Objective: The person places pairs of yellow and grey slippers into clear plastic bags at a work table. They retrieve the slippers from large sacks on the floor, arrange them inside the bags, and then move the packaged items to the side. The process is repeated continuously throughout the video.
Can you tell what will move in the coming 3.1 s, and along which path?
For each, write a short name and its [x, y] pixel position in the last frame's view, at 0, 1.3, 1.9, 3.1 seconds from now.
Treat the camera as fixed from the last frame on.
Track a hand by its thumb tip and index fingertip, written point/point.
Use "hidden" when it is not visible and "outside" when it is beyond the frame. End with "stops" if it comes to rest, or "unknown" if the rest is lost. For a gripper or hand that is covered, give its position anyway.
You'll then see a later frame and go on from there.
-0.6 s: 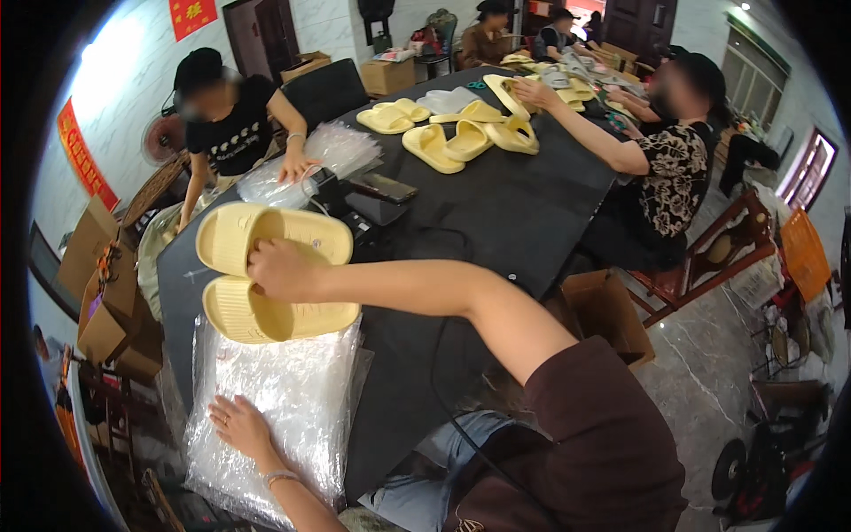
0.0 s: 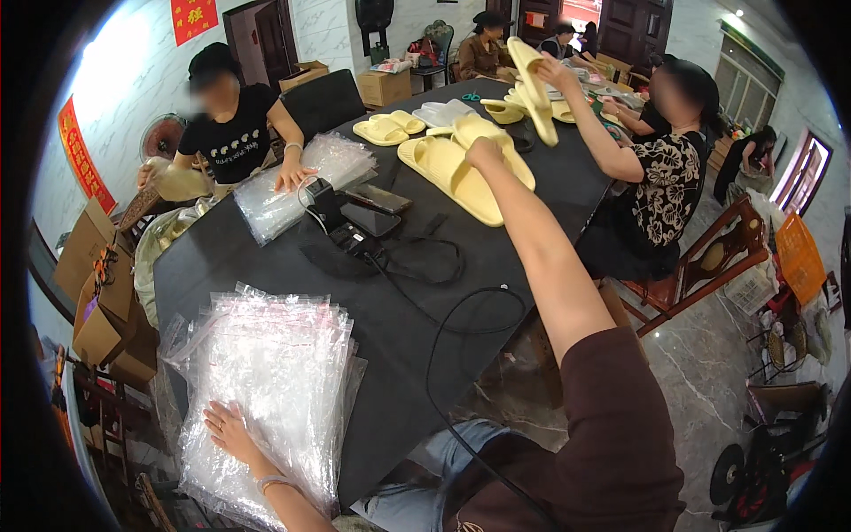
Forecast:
pair of yellow slippers: [468, 170] [489, 178] stops
left hand: [235, 411]/[211, 403] [233, 396]/[206, 406] [238, 390]/[205, 399] [244, 395]/[218, 397]
right hand: [463, 147]/[472, 146] [248, 343]/[243, 329] [197, 335]/[192, 316] [212, 366]/[210, 353]

